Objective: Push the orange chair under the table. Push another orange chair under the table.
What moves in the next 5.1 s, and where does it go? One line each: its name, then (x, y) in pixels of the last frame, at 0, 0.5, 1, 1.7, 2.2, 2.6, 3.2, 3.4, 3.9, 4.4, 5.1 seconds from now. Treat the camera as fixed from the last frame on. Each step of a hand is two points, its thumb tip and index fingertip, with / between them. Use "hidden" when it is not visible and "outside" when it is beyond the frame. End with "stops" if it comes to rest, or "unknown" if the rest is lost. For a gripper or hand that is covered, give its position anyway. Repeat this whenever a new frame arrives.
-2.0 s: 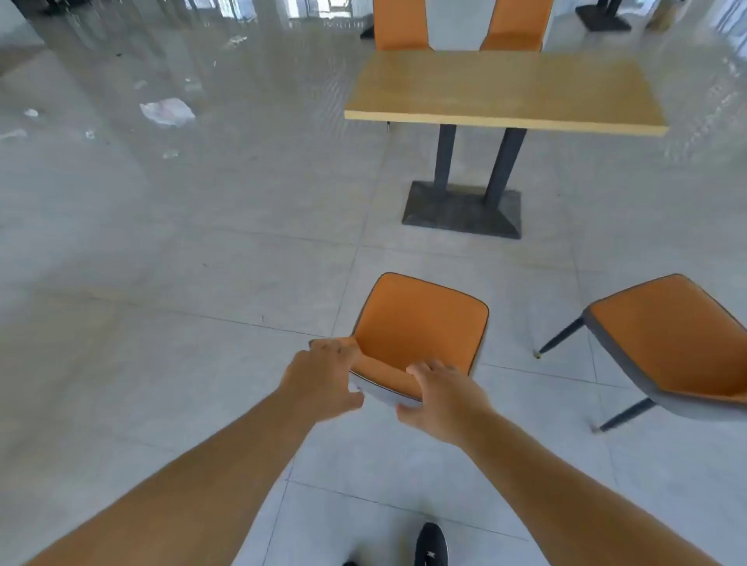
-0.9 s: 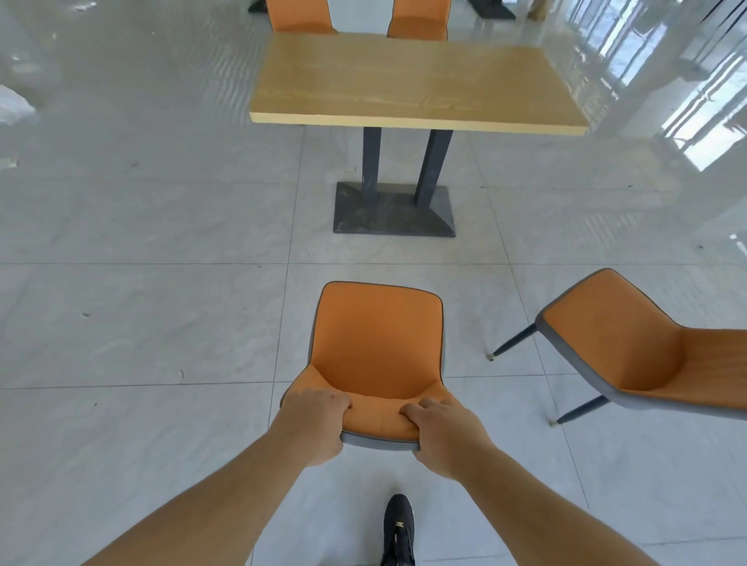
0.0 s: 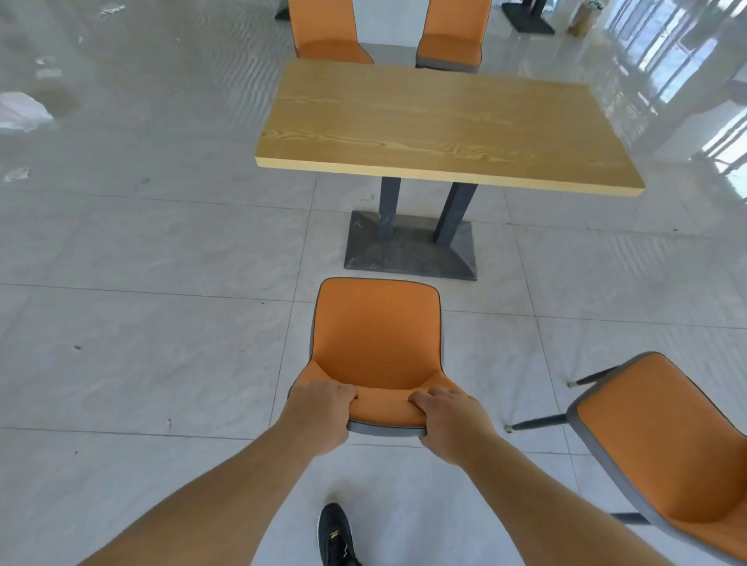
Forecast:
orange chair with grey back: (376, 350) (371, 303) (379, 265) (380, 251) (383, 261) stops
orange chair with grey back: (671, 455) (671, 455) (671, 455) (671, 455) (671, 455) (671, 455) (671, 455) (671, 455) (671, 455) (674, 458) (690, 457)
left hand: (349, 415)/(356, 392) (346, 323)/(352, 307) (361, 260)/(365, 245) (368, 262)/(362, 237) (487, 302)/(468, 271) outside outside outside outside outside outside
right hand: (420, 426)/(412, 402) (406, 332)/(400, 318) (409, 269)/(405, 262) (415, 265)/(424, 242) (548, 323)/(569, 294) outside outside outside outside outside outside

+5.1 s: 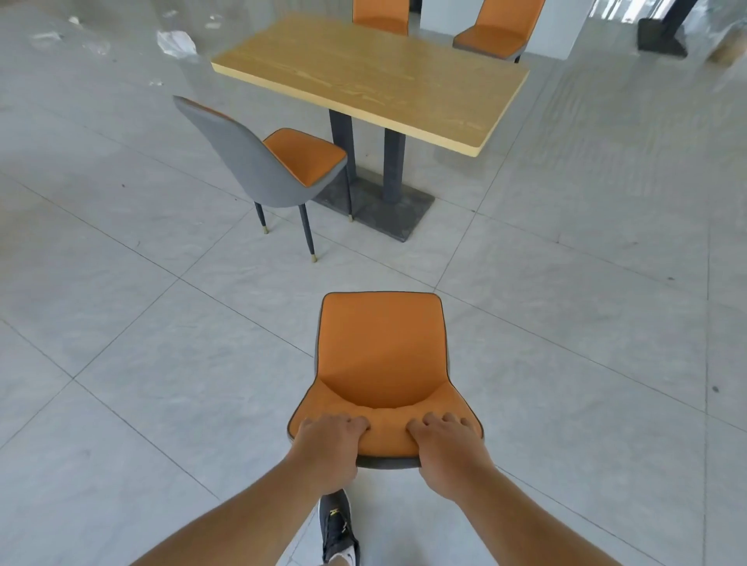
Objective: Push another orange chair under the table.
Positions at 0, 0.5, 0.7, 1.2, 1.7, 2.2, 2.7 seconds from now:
orange chair with grey back: (384, 371) (364, 322) (360, 301) (354, 234) (345, 177) (347, 139) (366, 114)
left hand: (352, 453)/(366, 421) (321, 362)/(332, 344) (318, 331)/(329, 315) (310, 248)/(324, 238) (301, 184)/(315, 182) (320, 168)/(331, 163) (437, 92)/(439, 88)
right hand: (421, 453)/(415, 431) (382, 372)/(376, 353) (374, 340)/(370, 325) (356, 256)/(357, 247) (336, 198)/(341, 192) (340, 172)/(360, 169) (443, 86)/(465, 93)

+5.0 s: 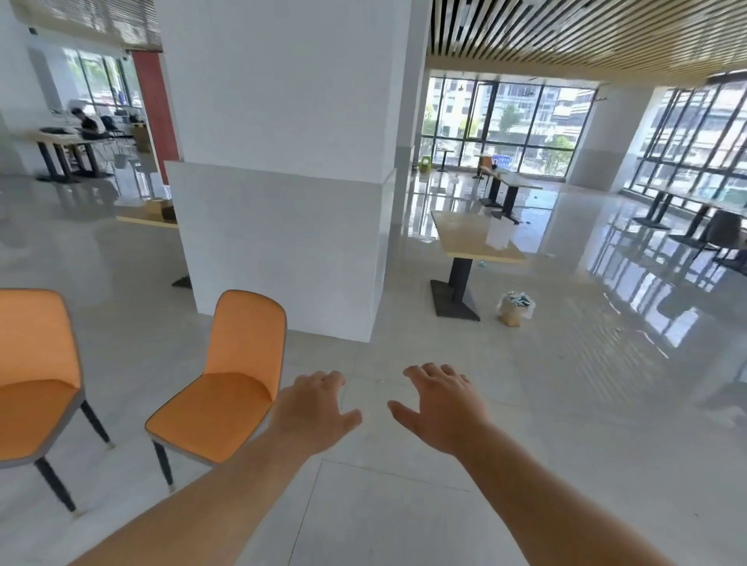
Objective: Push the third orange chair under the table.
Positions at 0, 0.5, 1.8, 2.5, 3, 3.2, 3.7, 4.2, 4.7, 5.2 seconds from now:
orange chair with grey back: (228, 385) (228, 385) (228, 385) (228, 385) (228, 385) (228, 385) (228, 385) (227, 400) (227, 414) (226, 414)
left hand: (362, 407)/(342, 378) (400, 304)/(385, 290) (359, 218)/(347, 217) (302, 211)/(287, 212) (250, 226)/(234, 232) (237, 232)/(222, 241) (250, 257)/(245, 270) (260, 288)/(258, 300) (264, 307)/(259, 313) (262, 308)/(257, 313)
right hand: (389, 401)/(407, 371) (416, 298)/(428, 288) (367, 210)/(369, 208) (311, 199)/(302, 200) (258, 214)/(245, 214) (241, 218)/(228, 218) (240, 241)/(222, 250) (258, 283)/(242, 295) (250, 302)/(245, 309) (250, 301)/(245, 308)

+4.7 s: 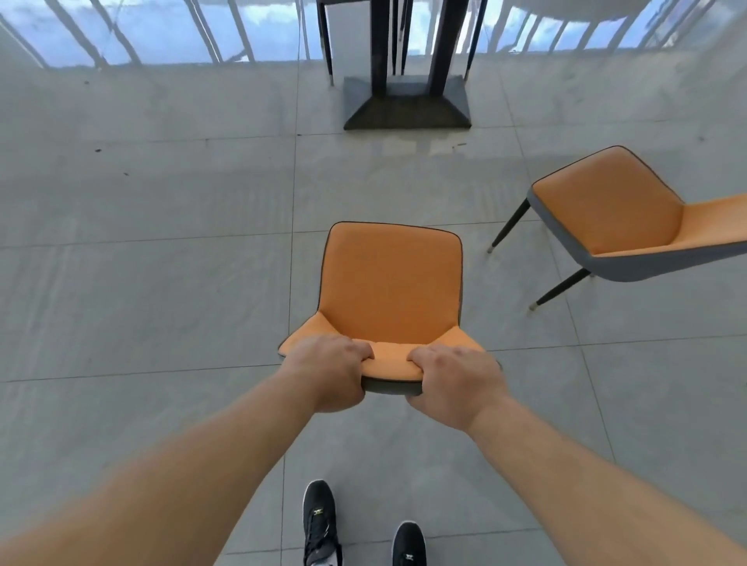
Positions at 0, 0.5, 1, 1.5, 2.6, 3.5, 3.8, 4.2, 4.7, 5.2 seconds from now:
orange chair with grey back: (389, 301) (393, 300) (392, 270) (387, 224) (398, 130) (389, 84) (390, 65) (389, 52) (384, 39) (380, 45)
left hand: (358, 375)/(367, 364) (361, 371)/(370, 359) (367, 331)/(375, 321) (371, 273)/(375, 268) (388, 145)/(389, 141) (380, 73)/(380, 74) (377, 51)/(379, 49) (382, 29)/(383, 25) (377, 5)/(378, 5) (377, 9)/(377, 8)
right hand: (408, 385)/(413, 368) (408, 384)/(413, 369) (413, 340)/(419, 327) (412, 280)/(418, 269) (418, 145)/(423, 142) (406, 74)/(412, 76) (402, 49)/(408, 50) (404, 22)/(408, 25) outside/(402, 1) (397, 0)/outside

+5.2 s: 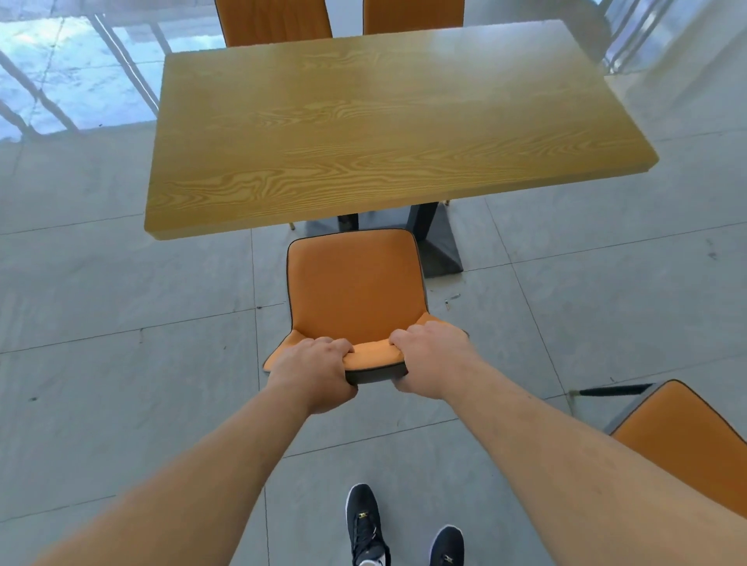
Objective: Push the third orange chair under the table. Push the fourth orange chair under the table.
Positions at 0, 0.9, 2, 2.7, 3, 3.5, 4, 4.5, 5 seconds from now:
orange chair with grey back: (689, 443) (689, 443) (689, 443) (613, 464) (603, 453) (570, 416) (536, 372) (504, 335) (478, 295)
left hand: (357, 377)/(355, 353) outside outside outside outside outside outside outside/(735, 416) (651, 358)/(638, 337)
right hand: (388, 374)/(395, 350) outside outside outside outside outside outside outside (694, 339)/(673, 327)

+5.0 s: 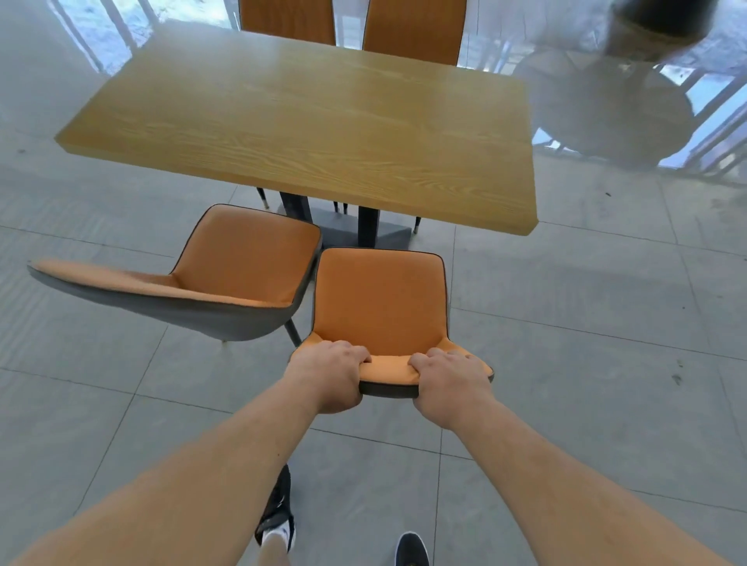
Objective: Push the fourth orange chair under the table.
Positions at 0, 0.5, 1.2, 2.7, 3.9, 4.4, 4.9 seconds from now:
orange chair with grey back: (228, 278) (223, 276) (227, 270) (224, 278) (221, 258) (220, 270) (219, 269)
orange chair with grey back: (382, 317) (342, 279) (327, 280) (324, 279) (314, 276) (309, 275) (318, 282)
left hand: (359, 385)/(372, 365) (247, 324)/(255, 304) (167, 297)/(185, 295) (178, 314)/(183, 315) (175, 278)/(172, 282) (170, 300)/(171, 303) (169, 314)/(178, 294)
right hand: (416, 385)/(413, 370) (377, 357)/(383, 339) (294, 326)/(290, 319) (285, 331)/(285, 334) (263, 323)/(266, 326) (263, 327)/(266, 329) (243, 335)/(261, 317)

